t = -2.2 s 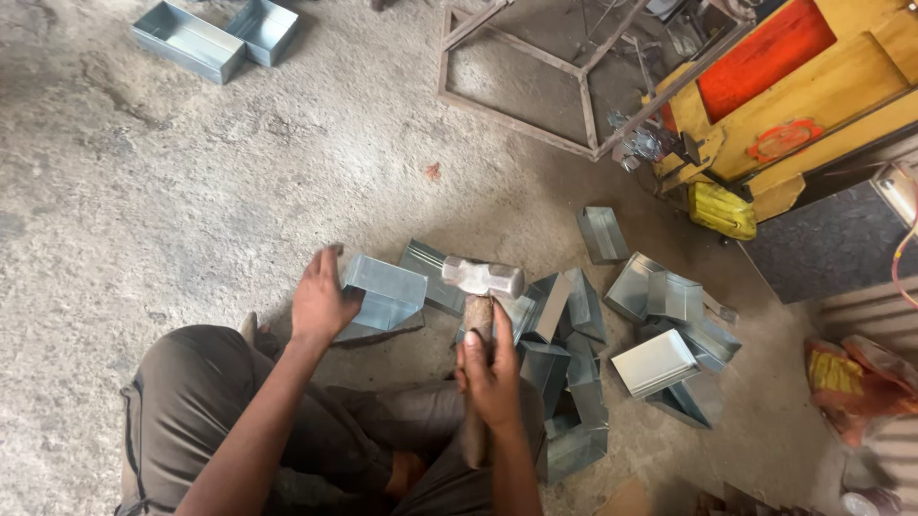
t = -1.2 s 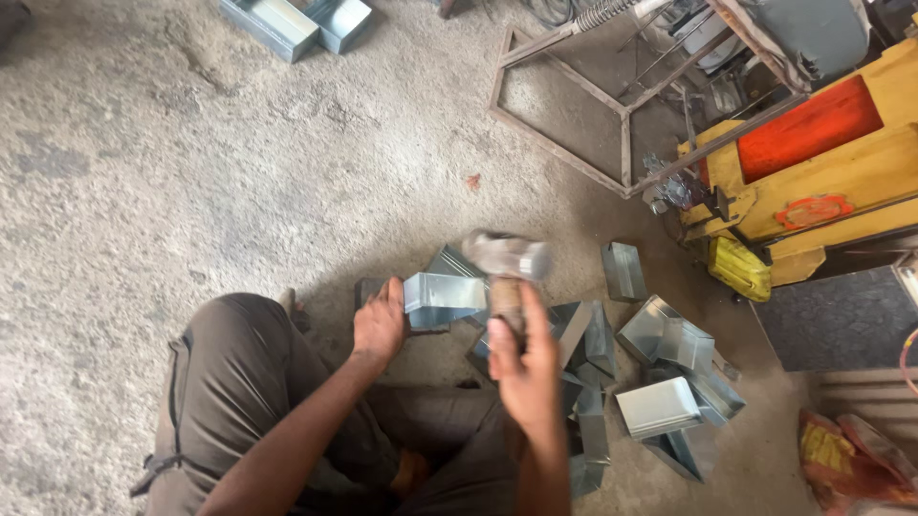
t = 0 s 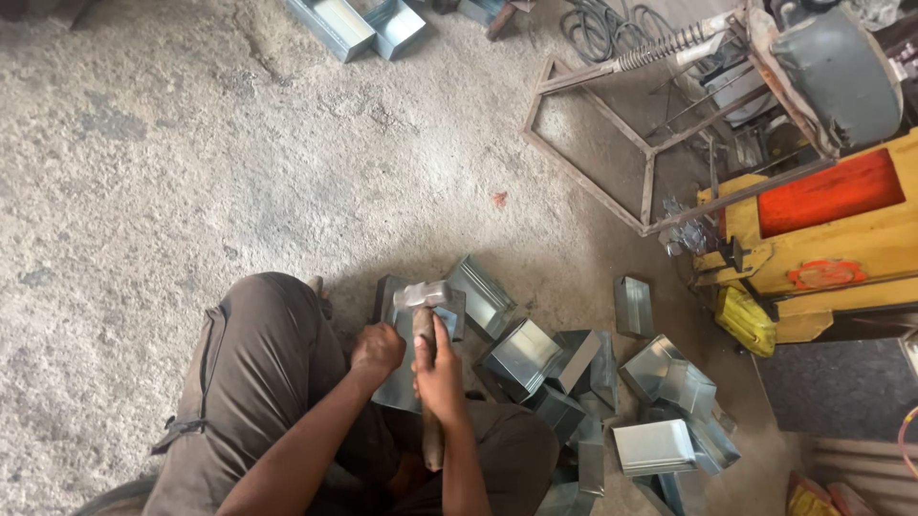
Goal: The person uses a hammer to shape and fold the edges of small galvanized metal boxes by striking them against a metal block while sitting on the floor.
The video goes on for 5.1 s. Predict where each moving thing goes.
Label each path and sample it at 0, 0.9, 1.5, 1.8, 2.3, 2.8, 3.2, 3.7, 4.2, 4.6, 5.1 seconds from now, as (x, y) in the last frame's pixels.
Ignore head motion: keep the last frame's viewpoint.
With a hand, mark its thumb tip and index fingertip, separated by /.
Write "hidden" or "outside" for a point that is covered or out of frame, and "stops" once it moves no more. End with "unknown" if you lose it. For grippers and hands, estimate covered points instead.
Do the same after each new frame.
wooden-handled hammer: (425, 337) (539, 324) (507, 314) (494, 321) (531, 344) (542, 360) (522, 349) (501, 363) (500, 374) (494, 369) (512, 352)
galvanized metal box: (420, 344) (460, 307) (461, 306) (452, 303) (459, 307) (441, 300) (422, 307) (423, 305) (379, 278) (412, 295) (422, 284)
left hand: (394, 337)/(383, 335) (416, 314)/(418, 291) (419, 310)/(423, 294) (418, 311)/(421, 291) (418, 307)/(422, 285) (426, 293)/(442, 275) (437, 307)/(443, 293) (432, 306)/(443, 291) (370, 286)/(322, 290) (447, 338)/(405, 284) (426, 327)/(425, 254)
right hand: (417, 341)/(435, 312) (516, 350)/(556, 309) (491, 344)/(518, 306) (480, 345)/(502, 311) (523, 355)/(548, 325) (539, 367)/(558, 337) (513, 353)/(534, 326) (493, 367)/(512, 340) (492, 374)/(509, 352) (489, 370)/(505, 347) (499, 364)/(520, 338)

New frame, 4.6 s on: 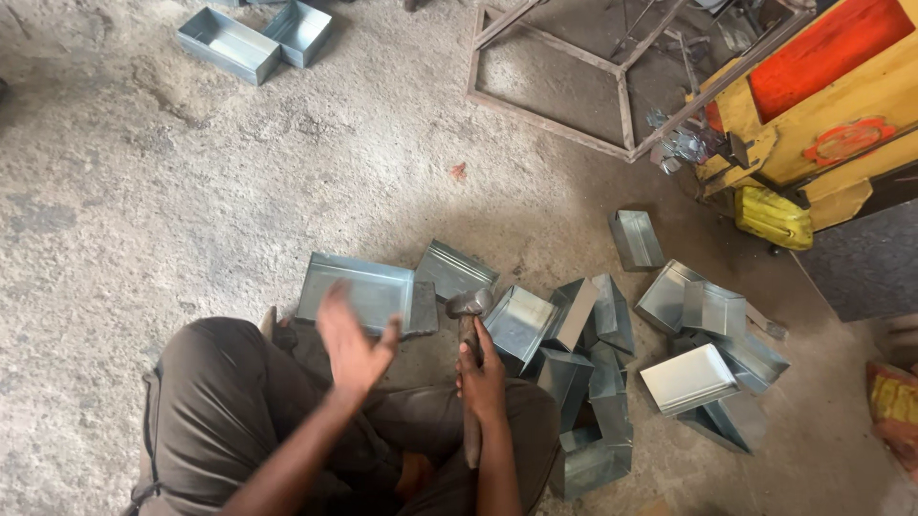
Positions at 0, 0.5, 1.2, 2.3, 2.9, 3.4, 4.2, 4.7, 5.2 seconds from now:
wooden-handled hammer: (469, 344) (473, 323) (453, 323) (462, 317) (493, 350) (472, 337) (473, 335) (445, 331) (481, 347)
galvanized metal box: (356, 294) (378, 279) (378, 276) (381, 281) (402, 310) (386, 281) (388, 366) (389, 366) (381, 311)
left hand: (404, 326)/(346, 285) (391, 320)/(374, 248) (391, 320)/(378, 249) (394, 320)/(384, 247) (417, 345)/(366, 280) (401, 318)/(352, 256) (375, 352)/(399, 349) (391, 350)/(403, 358) (403, 362)/(356, 289)
right hand: (461, 347)/(477, 319) (461, 339)/(480, 307) (444, 325)/(456, 294) (454, 332)/(473, 299) (485, 348)/(501, 325) (465, 345)/(484, 310) (464, 355)/(485, 313) (434, 343)/(450, 305) (472, 356)/(490, 324)

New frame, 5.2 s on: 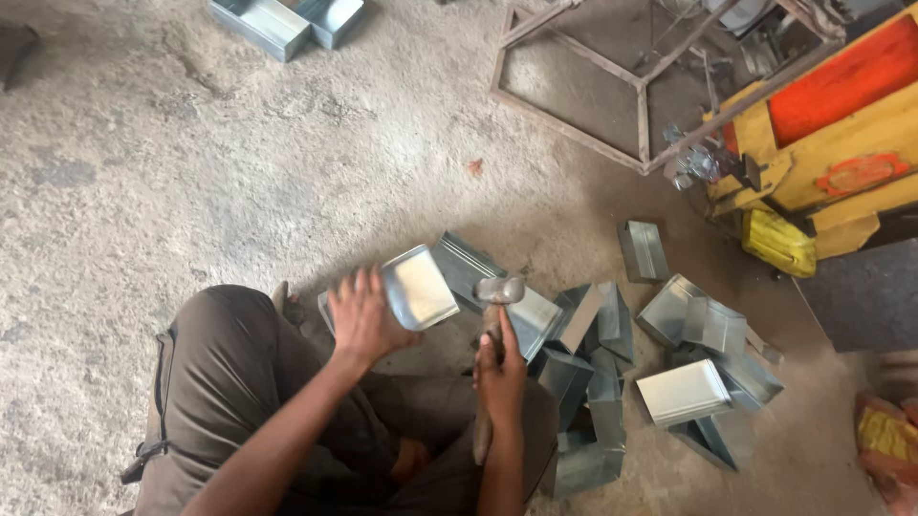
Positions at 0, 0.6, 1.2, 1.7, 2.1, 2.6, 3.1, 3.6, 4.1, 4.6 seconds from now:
galvanized metal box: (394, 294) (392, 299) (392, 299) (390, 295) outside hidden hidden hidden hidden hidden
galvanized metal box: (468, 269) (468, 269) (468, 269) (468, 269) (468, 269) (468, 269) (463, 260) (408, 258) (409, 308) (409, 308)
left hand: (414, 345)/(373, 270) (389, 280)/(350, 233) (333, 286)/(328, 274) (347, 299)/(328, 309) outside/(324, 10) (396, 253)/(389, 237) (451, 282)/(449, 280) (396, 288)/(394, 289) outside outside/(535, 488)
right hand: (482, 342)/(502, 312) (475, 341)/(491, 320) (471, 346)/(488, 324) (471, 342)/(484, 318) (472, 336)/(487, 314) (469, 339)/(486, 316) (473, 329)/(493, 313) (480, 327)/(497, 315) (469, 338)/(489, 319) (466, 340)/(486, 321)

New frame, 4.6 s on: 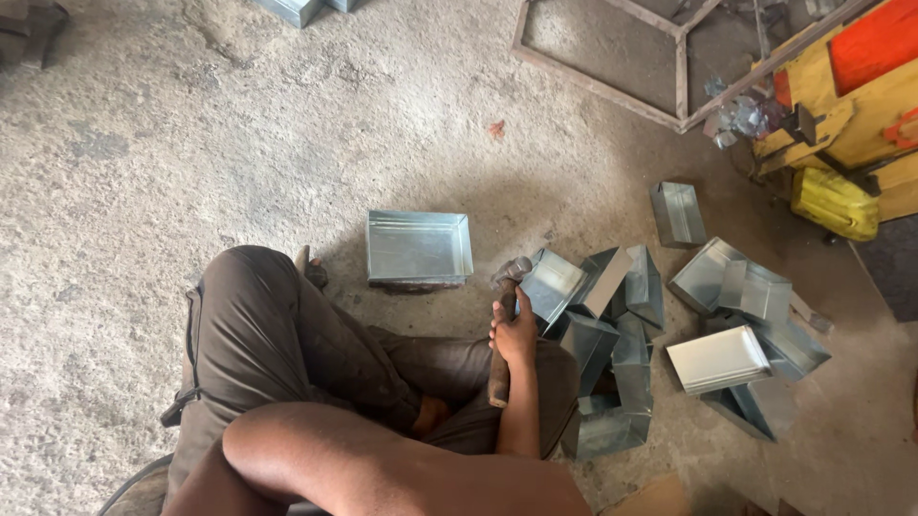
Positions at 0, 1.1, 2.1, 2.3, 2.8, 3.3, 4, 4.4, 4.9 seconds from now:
wooden-handled hammer: (506, 307) (514, 265) (499, 283) (520, 260) (522, 294) (522, 286) (518, 286) (503, 283) (498, 267)
galvanized metal box: (419, 247) (436, 227) (434, 243) (431, 263) (430, 264) (439, 247) (441, 223) (436, 238) (433, 265)
left hand: (461, 440)/(539, 390) (445, 230)/(428, 188) (442, 249)/(429, 201) (436, 274)/(424, 223) (429, 232)/(421, 221) (446, 253)/(432, 201) (439, 224)/(429, 180) (436, 238)/(427, 192) (432, 268)/(420, 219)
right hand: (493, 305)/(513, 287) (495, 273)/(519, 248) (486, 286)/(507, 257) (508, 280)/(537, 248) (511, 299)/(532, 272) (512, 284)/(534, 263) (507, 289)/(530, 262) (491, 288)/(511, 262) (488, 276)/(505, 247)

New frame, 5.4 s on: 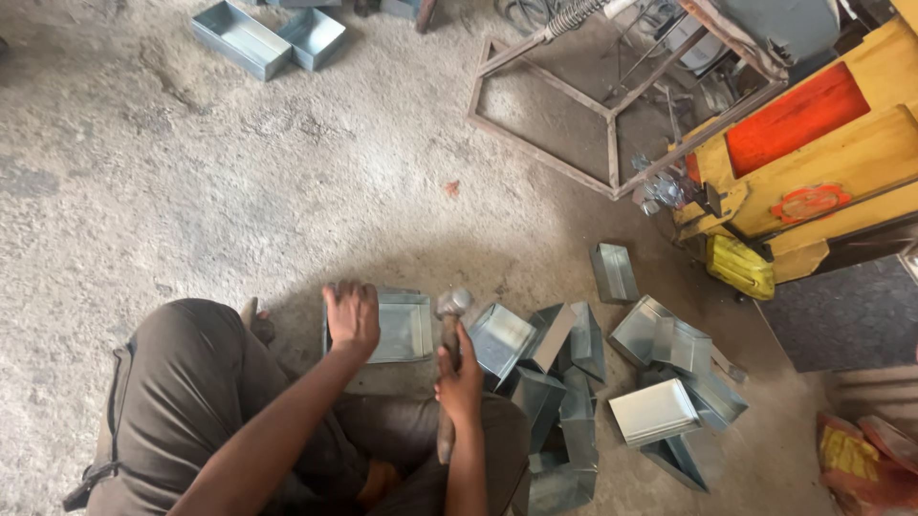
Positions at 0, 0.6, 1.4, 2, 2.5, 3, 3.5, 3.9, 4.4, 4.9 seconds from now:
wooden-handled hammer: (450, 344) (499, 338) (455, 324) (462, 336) (499, 360) (417, 340) (407, 336) (416, 322) (500, 333) (411, 330)
galvanized metal box: (379, 325) (380, 304) (377, 304) (373, 312) (401, 316) stops
left hand: (365, 315)/(360, 291) (390, 320)/(387, 280) (374, 308)/(379, 287) (373, 305)/(378, 293) (343, 317)/(336, 287) (353, 327)/(341, 295) (346, 323)/(338, 293) (344, 324)/(337, 291) (344, 320)/(333, 292) (338, 318)/(335, 290)
right hand: (439, 349)/(458, 322) (478, 364)/(516, 332) (447, 344)/(476, 314) (450, 348)/(478, 318) (463, 364)/(508, 344) (417, 351)/(444, 317) (408, 351)/(434, 319) (404, 347)/(428, 314) (475, 355)/(512, 328) (399, 347)/(423, 311)

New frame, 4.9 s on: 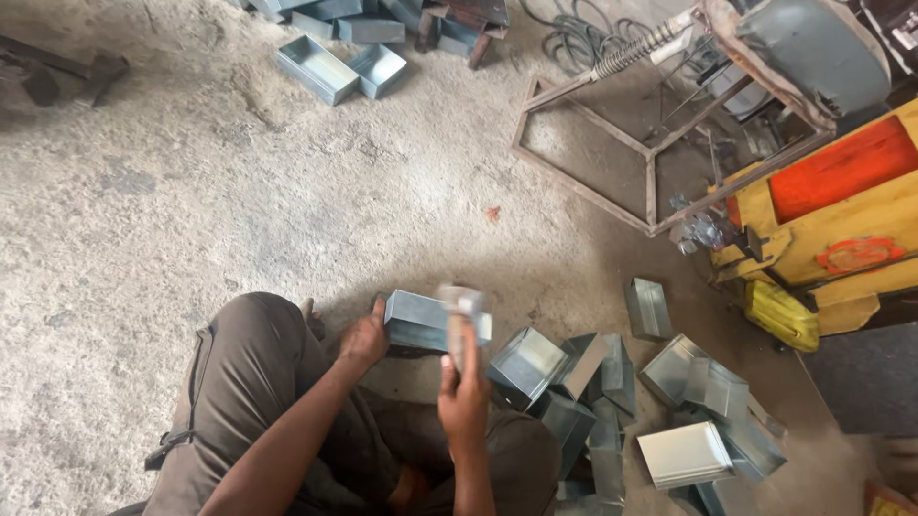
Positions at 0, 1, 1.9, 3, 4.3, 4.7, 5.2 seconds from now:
wooden-handled hammer: (458, 340) (519, 369) (524, 331) (574, 386) (457, 355) (529, 361) (488, 348)
galvanized metal box: (433, 324) (405, 305) (416, 316) (434, 329) stops
left hand: (380, 325)/(379, 298) (456, 321)/(444, 287) (431, 315)/(430, 305) (383, 333)/(378, 298) (385, 333)/(385, 311) (382, 330)/(384, 301) (390, 323)/(392, 297)
right hand: (445, 355)/(470, 323) (506, 377)/(537, 362) (516, 356)/(531, 334) (538, 379)/(575, 360) (444, 364)/(463, 356) (506, 360)/(518, 358) (471, 364)/(487, 355)

